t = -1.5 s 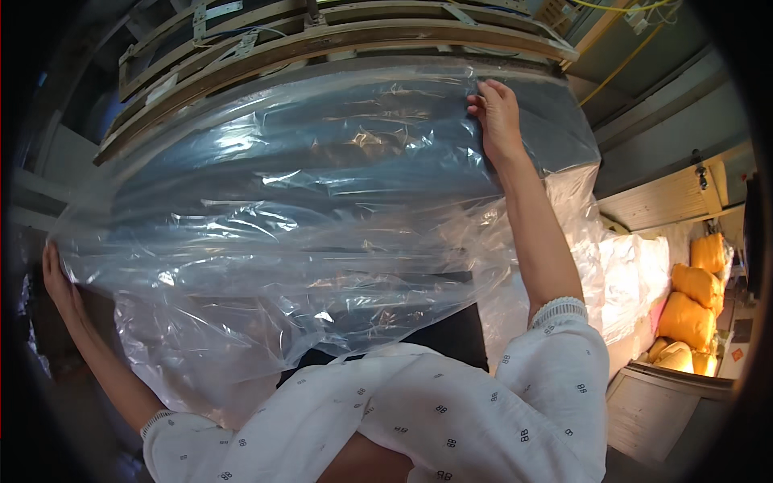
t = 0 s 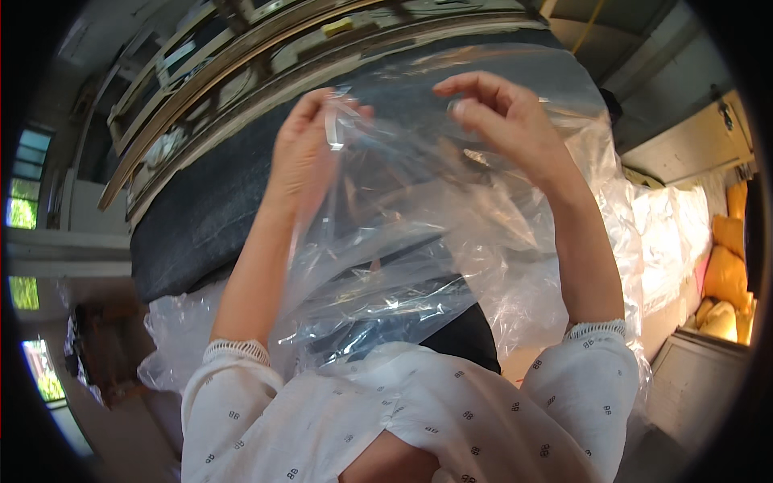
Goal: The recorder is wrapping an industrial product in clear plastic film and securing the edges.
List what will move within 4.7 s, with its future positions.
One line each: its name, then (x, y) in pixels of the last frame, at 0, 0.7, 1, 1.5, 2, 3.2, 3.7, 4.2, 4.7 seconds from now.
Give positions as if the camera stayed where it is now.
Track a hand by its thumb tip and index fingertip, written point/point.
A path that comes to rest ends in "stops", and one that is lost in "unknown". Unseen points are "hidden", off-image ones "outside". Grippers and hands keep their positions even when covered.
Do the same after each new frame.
clear plastic film sheet: (417, 211) (396, 222) (356, 212) (293, 272) (289, 179) (350, 174) (427, 304) (390, 256) (407, 248)
left hand: (339, 104)/(339, 94) (132, 273)/(125, 278) (120, 254)/(119, 254) (123, 252)/(123, 252) (124, 254)/(124, 255) (122, 266)/(120, 265) (131, 237)/(130, 237) (125, 257)/(122, 255) (124, 261)/(122, 260)
right hand: (459, 110)/(445, 92) (562, 85)/(578, 67) (542, 38)/(566, 31) (334, 346)/(317, 318) unknown

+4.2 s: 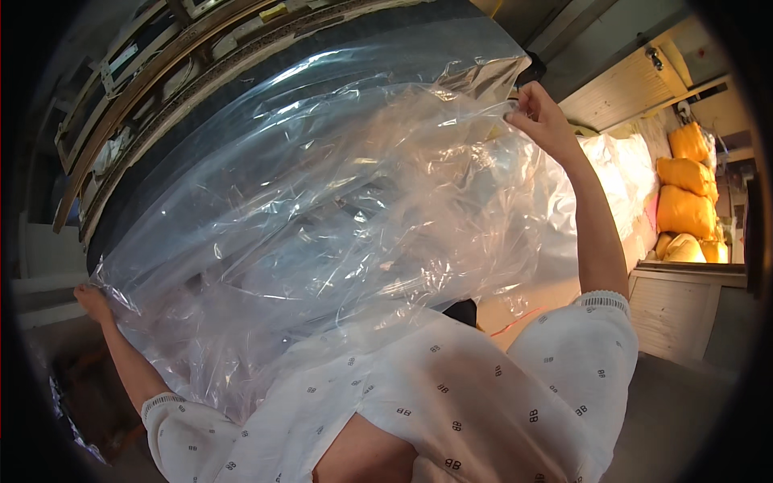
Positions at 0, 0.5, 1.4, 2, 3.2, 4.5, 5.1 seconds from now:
clear plastic film sheet: (338, 217) (353, 209) (316, 202) (273, 213) (243, 205) (310, 226) (361, 192)
left hand: (83, 287)/(80, 286) (82, 292)/(80, 293) (84, 297)/(85, 295) (74, 348)/(72, 344) (86, 224)/(87, 233) (69, 316)/(66, 326) (200, 158)/(210, 148)
right hand: (513, 115)/(515, 104) (546, 126)/(515, 109) (440, 35)/(441, 35) outside outside (454, 214)/(465, 178) (514, 138)/(513, 129)

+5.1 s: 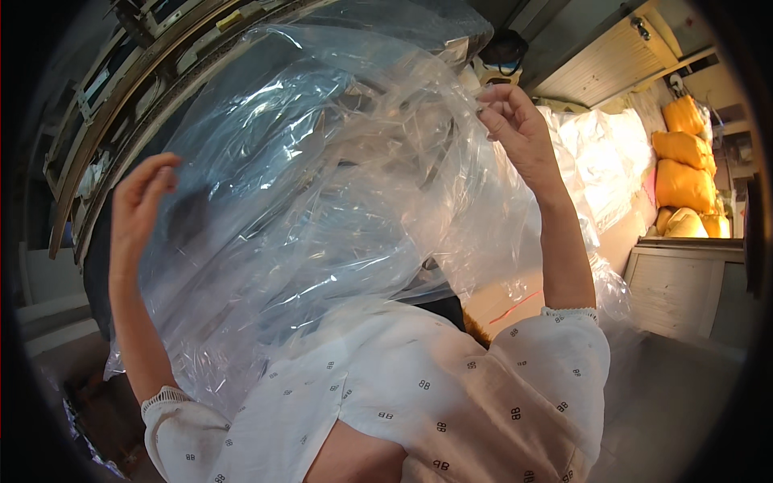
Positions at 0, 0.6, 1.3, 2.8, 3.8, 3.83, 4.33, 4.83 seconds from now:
clear plastic film sheet: (320, 193) (283, 174) (247, 217) (291, 178) (290, 159) (289, 159) (276, 162) (260, 173)
left hand: (162, 179)/(171, 167) (449, 120)/(438, 93) (394, 142)/(372, 112) (238, 54)/(234, 56) (233, 36)/(222, 58) (232, 38)/(222, 59) (229, 29)/(224, 50) (260, 45)/(259, 53)
right hand: (484, 116)/(483, 106) (474, 87)/(457, 92) (411, 90)/(402, 67) (295, 5)/(300, 6) outside outside outside outside

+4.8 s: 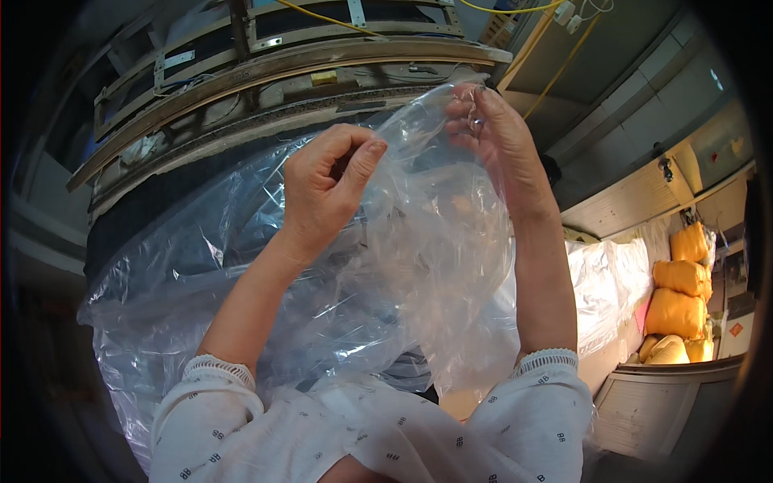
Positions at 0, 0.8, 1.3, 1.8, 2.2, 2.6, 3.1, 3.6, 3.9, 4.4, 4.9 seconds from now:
clear plastic film sheet: (338, 254) (338, 239) (299, 268) (287, 294) (273, 274) (280, 256) (275, 244) (270, 252) (270, 280) (276, 337) (213, 343)
left hand: (382, 148)/(376, 152) (235, 175)/(229, 178) (141, 284)/(138, 284) (149, 316)/(150, 311) (134, 180)/(137, 180) (145, 158)/(143, 166) (136, 166)/(136, 171) (101, 188)/(102, 187) (135, 179)/(132, 159) (421, 248)/(420, 234) (339, 314)/(343, 308)
right hand: (492, 92)/(462, 97) (509, 120)/(513, 119) (419, 133)/(429, 133) (396, 111)/(395, 108) (403, 93)/(405, 95) (402, 85)/(417, 85) (430, 73)/(438, 84) (406, 102)/(415, 111) (432, 153)/(418, 171) (476, 261)/(430, 259) (381, 294)/(351, 277)

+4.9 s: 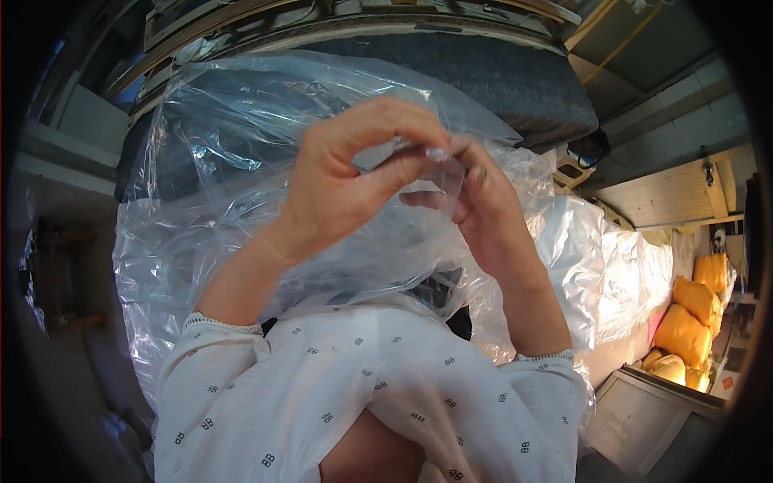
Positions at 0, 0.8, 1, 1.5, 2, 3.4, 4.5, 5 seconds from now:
clear plastic film sheet: (272, 193) (320, 158) (396, 131) (388, 154) (386, 161) (311, 191) (353, 218) (375, 197)
left hand: (425, 170)/(434, 160) (104, 100)/(106, 96) (201, 97)/(200, 98) (108, 185)/(106, 186) (150, 147)/(148, 149) (134, 132)/(131, 133) (131, 127)/(129, 128) (144, 120)/(141, 121)
right hand: (471, 155)/(438, 141) (693, 224)/(689, 197) (713, 151)/(726, 151) (605, 117)/(612, 119) (589, 112)/(596, 111) (568, 187)/(551, 162) (479, 313)/(477, 299) (559, 222)/(558, 210)

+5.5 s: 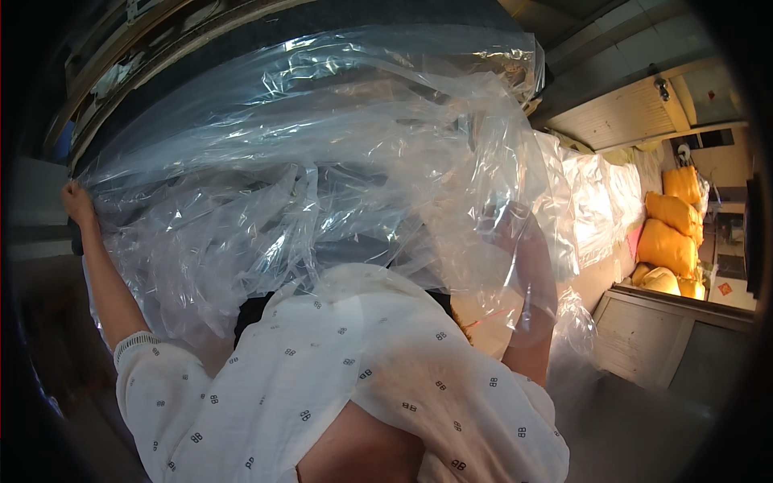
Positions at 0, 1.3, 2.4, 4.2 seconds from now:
clear plastic film sheet: (338, 175) (314, 164) (269, 149) (313, 139)
left hand: (75, 181)/(73, 181) (47, 236)/(49, 230) (91, 131)/(93, 134) (126, 100)/(128, 100)
right hand: (535, 207)/(511, 206) (444, 40)/(453, 44) outside (456, 50)/(467, 32)

